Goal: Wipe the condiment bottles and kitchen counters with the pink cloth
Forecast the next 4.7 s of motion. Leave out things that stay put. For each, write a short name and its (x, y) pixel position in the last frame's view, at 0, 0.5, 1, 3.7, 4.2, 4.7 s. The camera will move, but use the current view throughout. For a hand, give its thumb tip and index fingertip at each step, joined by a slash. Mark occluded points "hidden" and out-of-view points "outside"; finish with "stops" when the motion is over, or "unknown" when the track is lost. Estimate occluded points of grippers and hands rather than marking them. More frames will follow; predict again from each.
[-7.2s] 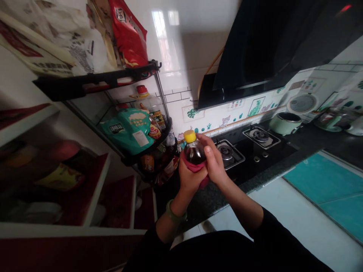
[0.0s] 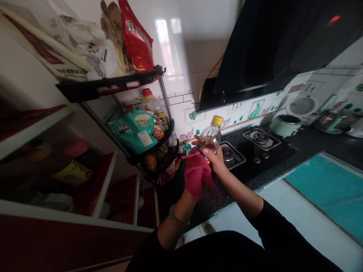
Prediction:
yellow-capped condiment bottle: (209, 139) (201, 145) (194, 144) outside stops
pink cloth: hidden (197, 173) hidden (141, 215) (161, 181) (110, 187)
right hand: (201, 149)/(197, 142) (194, 154)/(194, 146) (195, 154)/(184, 145) (134, 181)/(119, 167) (146, 171)/(130, 180) (107, 201)/(90, 206)

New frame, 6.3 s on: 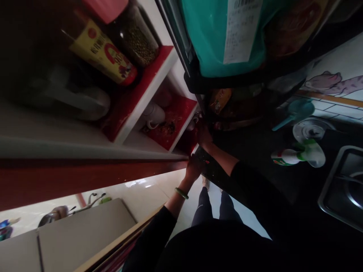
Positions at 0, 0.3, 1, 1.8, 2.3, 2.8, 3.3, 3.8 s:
pink cloth: (196, 138) (190, 144) (216, 156) (278, 194) (278, 142) (269, 141) (262, 119) hidden
white and green spray bottle: (296, 156) (296, 156) (296, 156) (292, 147) (231, 151) (206, 152) (203, 154) (199, 156)
right hand: (198, 133)/(197, 122) (192, 139)/(189, 137) (212, 163)/(218, 145) (287, 192)/(287, 186) (280, 142)/(280, 134) (257, 132)/(259, 125) (256, 123)/(261, 112) (259, 117)/(260, 110)

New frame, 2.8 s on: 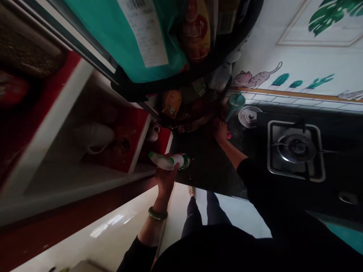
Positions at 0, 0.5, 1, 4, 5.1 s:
pink cloth: (226, 133) (215, 116) hidden (221, 146) (227, 171)
white and green spray bottle: (173, 161) (170, 164) (166, 167) (195, 137) (202, 134)
left hand: (178, 163)/(172, 156) (175, 167)/(169, 159) (171, 170)/(166, 164) (199, 139)/(196, 135) (219, 178)/(219, 175)
right hand: (216, 128)/(215, 121) (212, 121)/(213, 110) (213, 115)/(212, 109) (222, 146)/(219, 141) (234, 173)/(229, 168)

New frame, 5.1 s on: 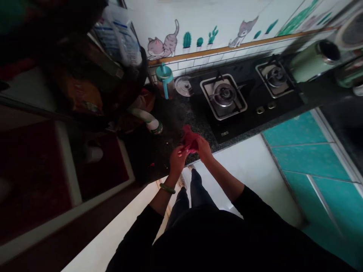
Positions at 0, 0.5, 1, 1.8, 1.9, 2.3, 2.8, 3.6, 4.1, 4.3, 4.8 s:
pink cloth: (190, 140) (237, 131) (269, 125) (258, 121) (258, 121) (250, 118) (197, 148) (192, 121) (205, 115) (203, 110) (187, 107)
left hand: (188, 149)/(186, 147) (203, 160)/(204, 154) (207, 160)/(206, 153) (190, 165)/(186, 157) (190, 164)/(187, 157) (199, 162)/(198, 157) (188, 165)/(186, 159) (183, 171)/(183, 166) (179, 171)/(179, 166) stops

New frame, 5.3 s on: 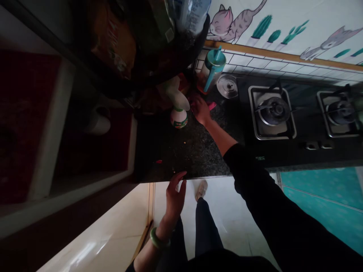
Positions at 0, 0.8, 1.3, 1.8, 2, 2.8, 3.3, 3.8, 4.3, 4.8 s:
pink cloth: (204, 107) (203, 143) (207, 139) (187, 130) (179, 126) (155, 139) (158, 159) (179, 155) (190, 151) (227, 154)
white and green spray bottle: (179, 111) (180, 108) (198, 103) (208, 101) stops
left hand: (183, 179)/(185, 172) (187, 119)/(176, 104) (203, 112)/(194, 96) (187, 147)/(185, 137) (168, 177)/(170, 172) (159, 188)/(164, 186) (172, 178)/(180, 176) (174, 175)/(182, 171) (176, 174)/(186, 171) (176, 175)/(185, 172)
right hand: (192, 105)/(189, 98) (189, 143)/(183, 138) (187, 138)/(186, 129) unknown

